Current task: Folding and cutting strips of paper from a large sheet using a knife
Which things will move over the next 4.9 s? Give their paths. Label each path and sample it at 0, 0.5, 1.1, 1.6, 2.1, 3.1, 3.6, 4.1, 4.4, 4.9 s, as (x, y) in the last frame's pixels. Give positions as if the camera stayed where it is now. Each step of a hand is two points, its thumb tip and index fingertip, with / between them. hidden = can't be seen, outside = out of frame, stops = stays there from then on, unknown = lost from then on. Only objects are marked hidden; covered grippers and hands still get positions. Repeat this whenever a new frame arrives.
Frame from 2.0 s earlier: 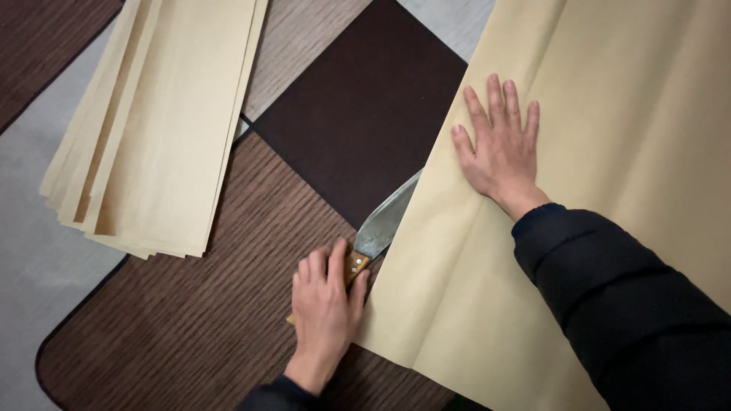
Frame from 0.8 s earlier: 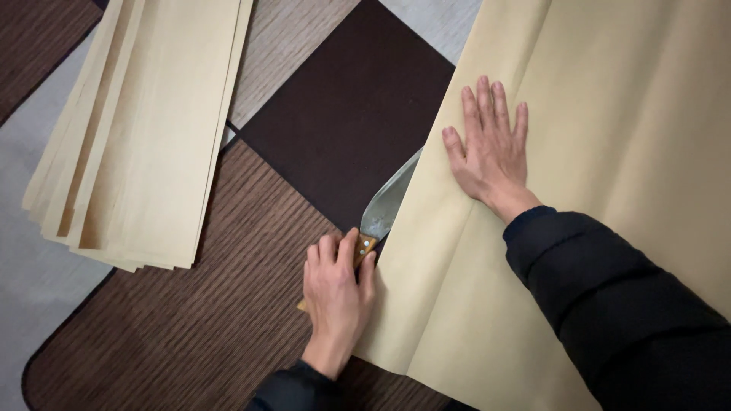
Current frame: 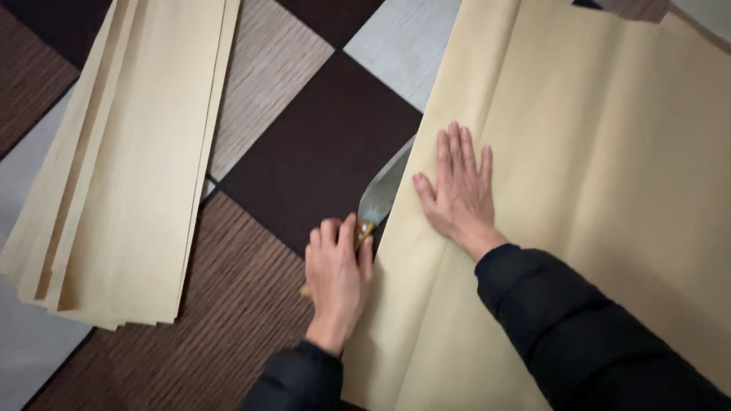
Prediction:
knife with wooden handle: (375, 205) (378, 204) (390, 163) (402, 121) (419, 73) (425, 23) (353, 144) (327, 228) stops
long tan paper strip: (432, 211) (432, 211) (432, 211) (432, 211) (432, 211) (432, 211) (432, 211) (432, 211) (413, 184) (386, 194)
left hand: (373, 242)/(357, 219) (368, 243)/(354, 219) (386, 200)/(372, 179) (397, 159)/(383, 139) (412, 113)/(398, 92) (418, 66)/(404, 49) (353, 186)/(332, 163) (420, 365)/(379, 309) (361, 377)/(366, 319) (297, 361)/(294, 336)
right hand: (418, 176)/(443, 133) (420, 181)/(449, 135) (416, 182)/(447, 137) (415, 182)/(446, 136) (411, 182)/(443, 133) (408, 177)/(443, 131) (442, 173)/(456, 172) (441, 217)/(452, 187) (450, 239)/(457, 209) (410, 234)/(398, 217)

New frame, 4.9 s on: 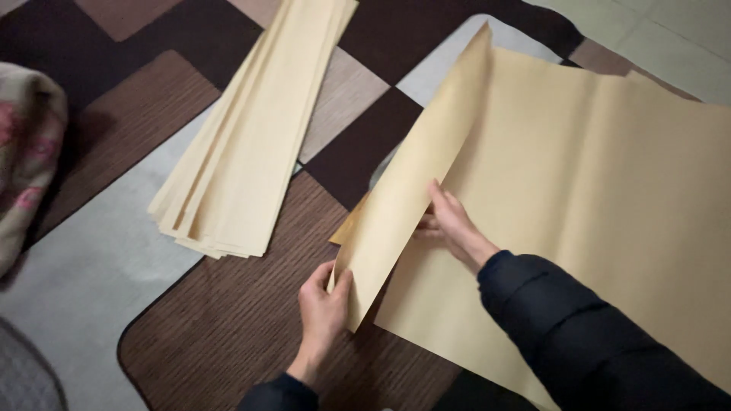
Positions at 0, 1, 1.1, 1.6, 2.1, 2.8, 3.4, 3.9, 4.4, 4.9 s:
knife with wooden handle: (372, 186) (372, 186) (372, 186) (372, 186) (346, 187) (340, 210) stops
long tan paper strip: (417, 177) (280, 129) (279, 126) (289, 181) stops
large tan paper sheet: (583, 223) (583, 223) (583, 223) (583, 223) (583, 223) (538, 201) (546, 202) (549, 213) (544, 221) (546, 229)
left hand: (347, 276)/(344, 264) (239, 251)/(236, 251) (233, 240)/(227, 240) (331, 225)/(322, 206) (324, 240)/(330, 207) (371, 278)/(363, 251) (400, 288)/(403, 256) (403, 292)/(410, 259) (395, 300)/(406, 264) (394, 312)/(405, 275)
right hand: (432, 182)/(425, 185) (319, 217)/(325, 197) (331, 221)/(333, 204) (434, 237)/(432, 221) (447, 284)/(462, 237) (434, 289)/(440, 233) (428, 239)/(434, 247) (429, 255)/(441, 259) (437, 263)/(447, 267) (443, 264)/(455, 269)

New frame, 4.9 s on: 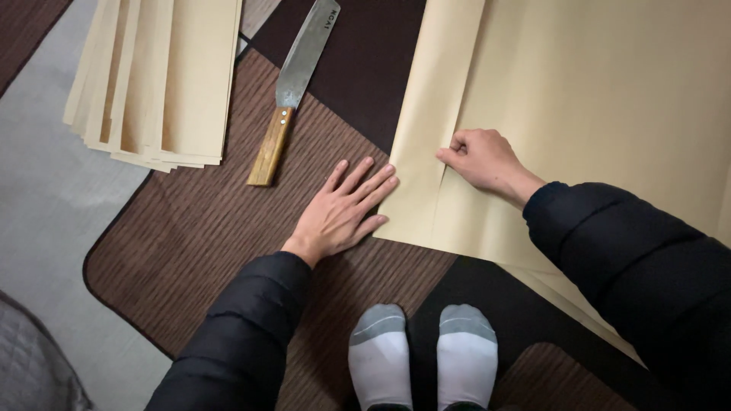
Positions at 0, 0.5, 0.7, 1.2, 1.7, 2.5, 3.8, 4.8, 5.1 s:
large tan paper sheet: (565, 108) (562, 112) (562, 113) (562, 116) (560, 116) (555, 119) (544, 120) (543, 144) (544, 143)
left hand: (385, 219)/(396, 177) (386, 220)/(396, 177) (386, 220)/(396, 177) (388, 219)/(397, 178) (387, 221)/(398, 179) (379, 238)/(389, 199) (378, 244)/(388, 204) (347, 281)/(374, 254) (343, 291)/(366, 267)
right hand: (441, 160)/(455, 165) (443, 159)/(458, 166) (445, 160)/(458, 167) (443, 161)/(459, 168) (444, 161)/(459, 168) (439, 172)/(456, 170) (402, 187)/(384, 163) (394, 210)/(377, 184) (394, 210)/(377, 182)

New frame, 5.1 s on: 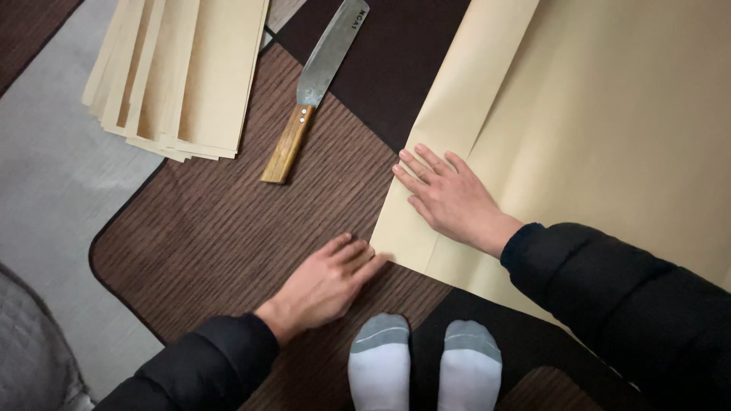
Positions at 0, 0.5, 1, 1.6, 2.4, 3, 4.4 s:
large tan paper sheet: (583, 137) (584, 125) (586, 120) (592, 111) (594, 82) (607, 58) (610, 14)
left hand: (358, 276)/(382, 253) (386, 231)/(399, 196) (387, 226)/(401, 192) (386, 227)/(401, 192) (423, 142)/(433, 111) (435, 115)/(450, 70) (425, 130)/(443, 110)
right hand: (413, 198)/(397, 169) (411, 183)/(396, 157) (423, 123)/(421, 94) (424, 138)/(410, 111) (448, 44)/(445, 14) outside outside

